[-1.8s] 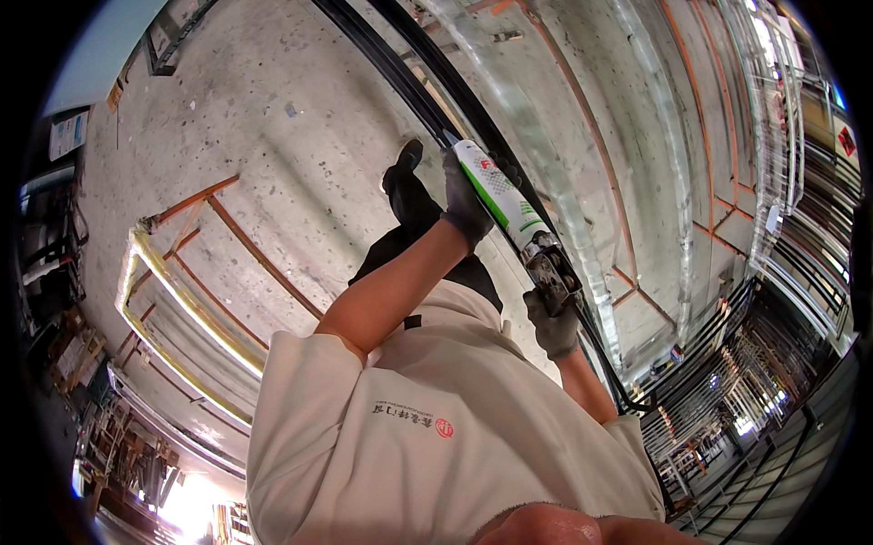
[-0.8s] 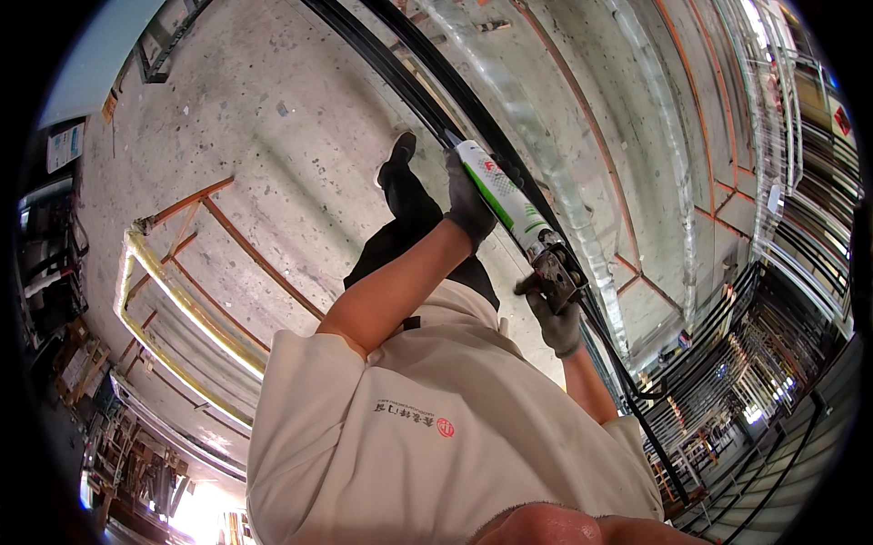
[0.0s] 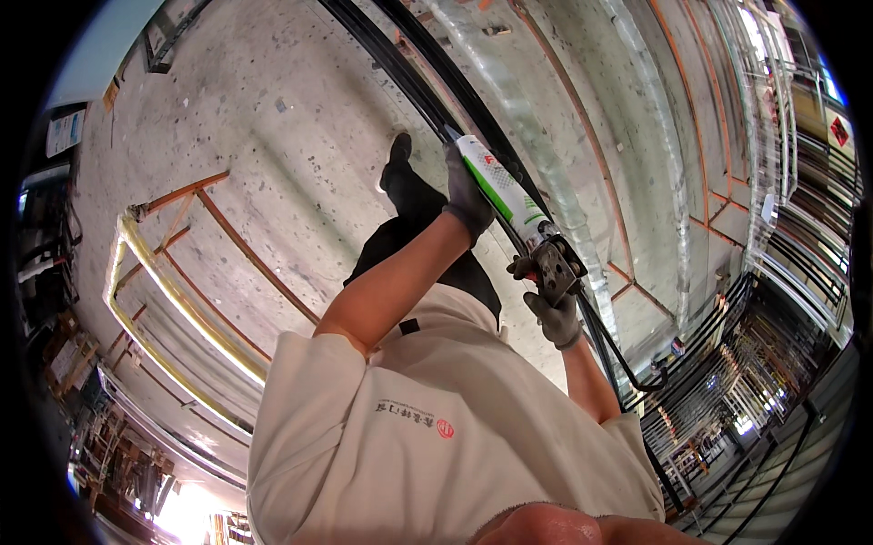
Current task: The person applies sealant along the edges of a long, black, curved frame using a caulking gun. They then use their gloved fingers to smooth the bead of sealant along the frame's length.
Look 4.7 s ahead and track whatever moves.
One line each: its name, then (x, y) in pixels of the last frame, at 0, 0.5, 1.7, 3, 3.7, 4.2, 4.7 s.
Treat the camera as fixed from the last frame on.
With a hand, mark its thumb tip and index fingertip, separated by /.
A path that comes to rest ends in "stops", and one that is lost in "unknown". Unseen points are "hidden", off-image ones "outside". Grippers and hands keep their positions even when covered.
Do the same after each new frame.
caulking gun with white and green sealant tube: (528, 223) (529, 223) (525, 222) (535, 240) (548, 265) (556, 279) (565, 293)
left hand: (444, 143)/(492, 149) (445, 144)/(490, 150) (440, 145)/(489, 150) (457, 163)/(500, 169) (472, 188)/(515, 194) (485, 206)/(526, 214) (498, 225)/(536, 230)
right hand: (528, 300)/(523, 264) (526, 299)/(525, 266) (528, 294)/(526, 271) (543, 308)/(538, 287) (555, 323)/(547, 309) (558, 337)/(557, 312) (567, 342)/(564, 336)

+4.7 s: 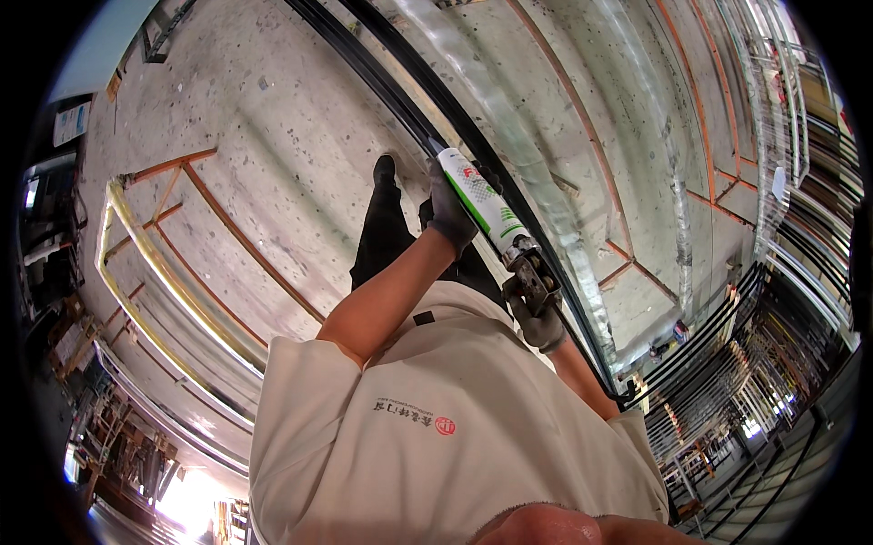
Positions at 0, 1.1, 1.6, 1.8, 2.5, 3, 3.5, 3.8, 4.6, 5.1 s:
caulking gun with white and green sealant tube: (510, 234) (533, 266) (544, 281) (548, 287) (562, 307) (564, 318) (567, 327) (570, 333) (579, 346) (583, 354)
left hand: (429, 159)/(474, 164) (459, 195)/(499, 197) (472, 210)/(514, 216) (474, 217)/(517, 221) (496, 240)/(531, 245) (502, 254)/(538, 258) (512, 263)/(542, 266) (519, 271)/(546, 275) (531, 294)/(556, 293) (539, 307)/(564, 308)
right hand: (514, 296)/(510, 289) (535, 321)/(535, 316) (544, 333)/(544, 331) (549, 337)/(548, 335) (557, 355)/(560, 347) (557, 364)/(560, 364) (559, 372)/(564, 371) (564, 375)/(569, 367) (573, 385)/(577, 383) (578, 391)/(583, 386)

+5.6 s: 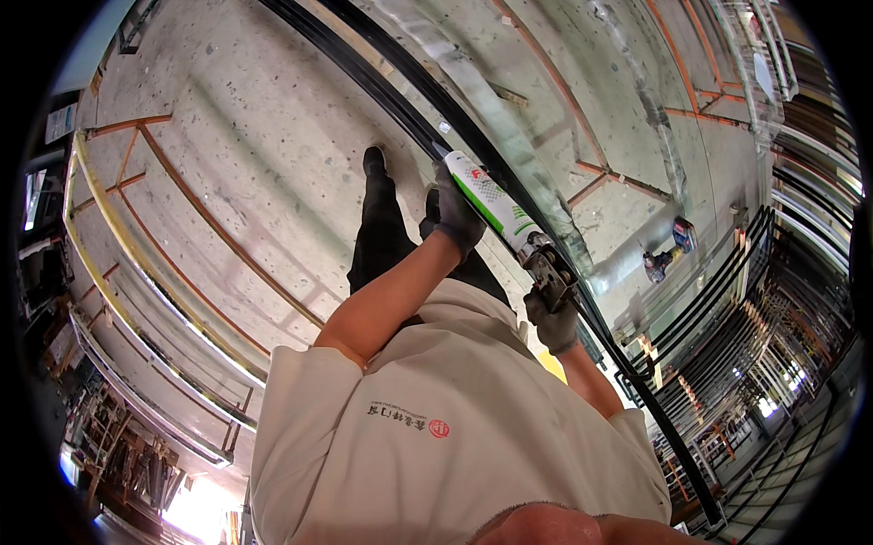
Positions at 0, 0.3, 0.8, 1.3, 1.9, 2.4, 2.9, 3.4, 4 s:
caulking gun with white and green sealant tube: (520, 230) (524, 235) (530, 244) (530, 247) (530, 249) (527, 249) (527, 249) (527, 250) (531, 257)
left hand: (433, 161)/(479, 167) (438, 168)/(483, 170) (444, 175)/(490, 179) (446, 175)/(489, 177) (444, 177)/(482, 179) (442, 176)/(482, 179) (443, 174)/(483, 178) (444, 174)/(484, 179) (452, 181)/(490, 187)
right hand: (528, 297)/(534, 281) (528, 304)/(534, 305) (531, 313)/(531, 288) (533, 313)/(531, 287) (526, 317)/(524, 290) (525, 319)/(520, 289) (523, 322)/(524, 288) (526, 319)/(524, 289) (533, 323)/(528, 295)

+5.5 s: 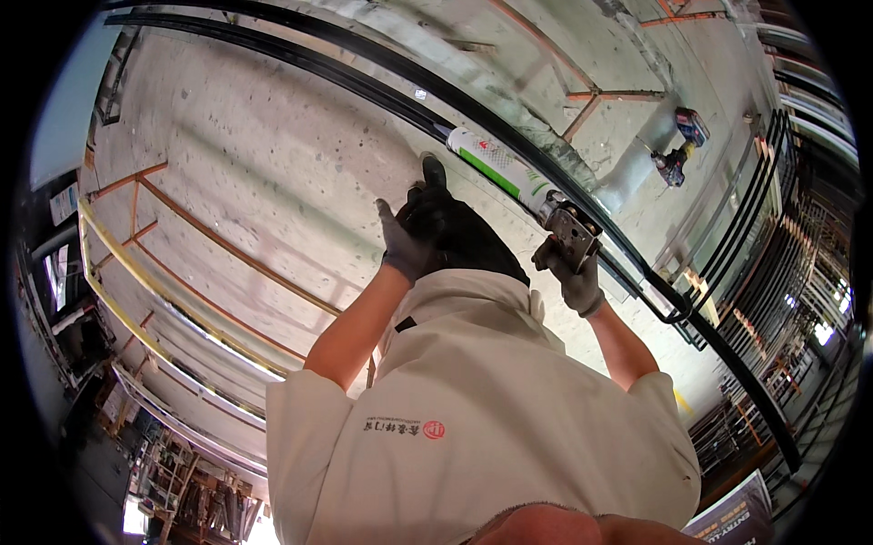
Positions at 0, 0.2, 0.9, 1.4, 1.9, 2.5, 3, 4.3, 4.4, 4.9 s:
caulking gun with white and green sealant tube: (537, 192) (545, 201) (559, 216) (572, 234) (584, 248) (595, 262) (605, 274) (626, 298) (627, 300) (633, 308)
left hand: (379, 199)/(427, 191) (372, 218)/(414, 211) (474, 194)/(506, 196) (509, 179)/(536, 180) (530, 192)/(552, 198) (549, 208)/(564, 211) (567, 219)/(578, 221) (597, 247)/(601, 256) (597, 249)/(601, 259) (611, 261)/(609, 272)
right hand: (546, 258)/(548, 238) (551, 266)/(552, 248) (570, 278)/(569, 266) (580, 285)/(581, 282) (591, 298)/(595, 297) (601, 310)/(604, 312) (606, 321)/(609, 321) (628, 342)/(625, 341) (630, 344)/(628, 342) (629, 352)/(629, 349)

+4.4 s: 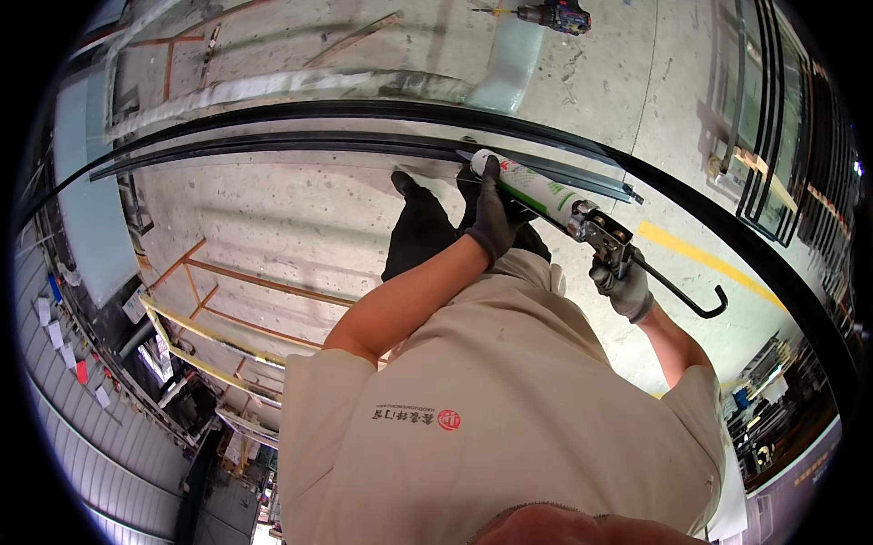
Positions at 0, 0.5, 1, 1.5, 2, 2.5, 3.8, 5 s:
caulking gun with white and green sealant tube: (567, 208) (589, 216) (601, 222) (612, 217) (610, 231) (614, 207) stops
left hand: (489, 160)/(521, 169) (514, 166)/(544, 180) (527, 169)/(559, 187) (534, 172)/(562, 189) (511, 163)/(546, 165) (509, 169)/(545, 162) (504, 169)/(543, 155) (503, 172)/(542, 155)
right hand: (587, 270)/(593, 267) (603, 281)/(610, 275) (613, 285)/(622, 276) (622, 300)/(610, 245) (615, 309)/(607, 261) (633, 280)/(632, 264) (643, 280)/(624, 256) (643, 282)/(627, 257)

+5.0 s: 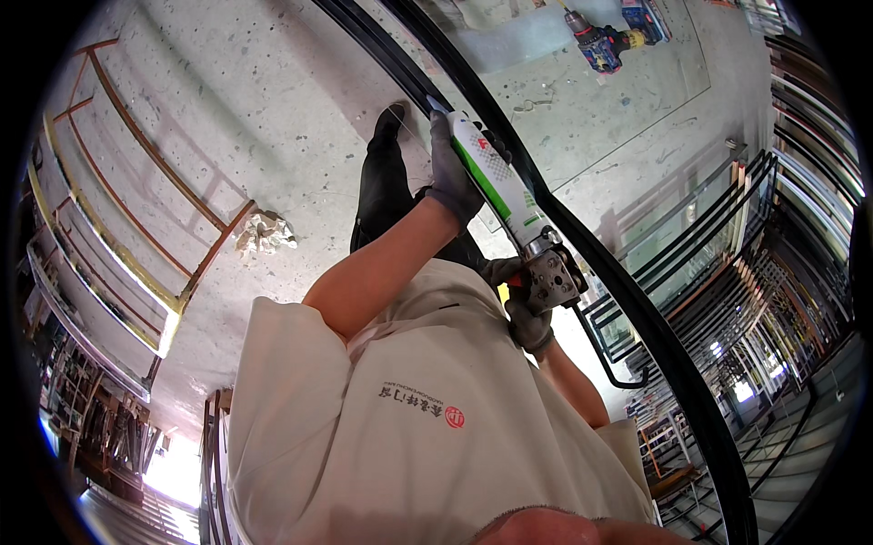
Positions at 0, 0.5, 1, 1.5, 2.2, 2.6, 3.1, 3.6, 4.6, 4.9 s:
caulking gun with white and green sealant tube: (527, 225) (530, 229) (535, 243) (544, 262) (557, 288) (565, 302) (572, 313) (576, 322) (581, 330) (582, 332)
left hand: (427, 112)/(477, 126) (433, 118)/(482, 133) (446, 129)/(491, 147) (462, 152)/(503, 167) (486, 180)/(522, 197) (498, 193)/(531, 214) (511, 207)/(541, 228) (517, 217)/(546, 239) (526, 230)/(552, 243) (530, 233)/(553, 249)
right hand: (505, 314)/(502, 279) (509, 313)/(505, 284) (513, 319)/(510, 296) (518, 333)/(519, 308) (526, 353)/(530, 324) (537, 362)/(536, 345) (541, 375)/(542, 355) (547, 381)/(543, 367) (552, 394)/(552, 380) (553, 395)/(552, 382)

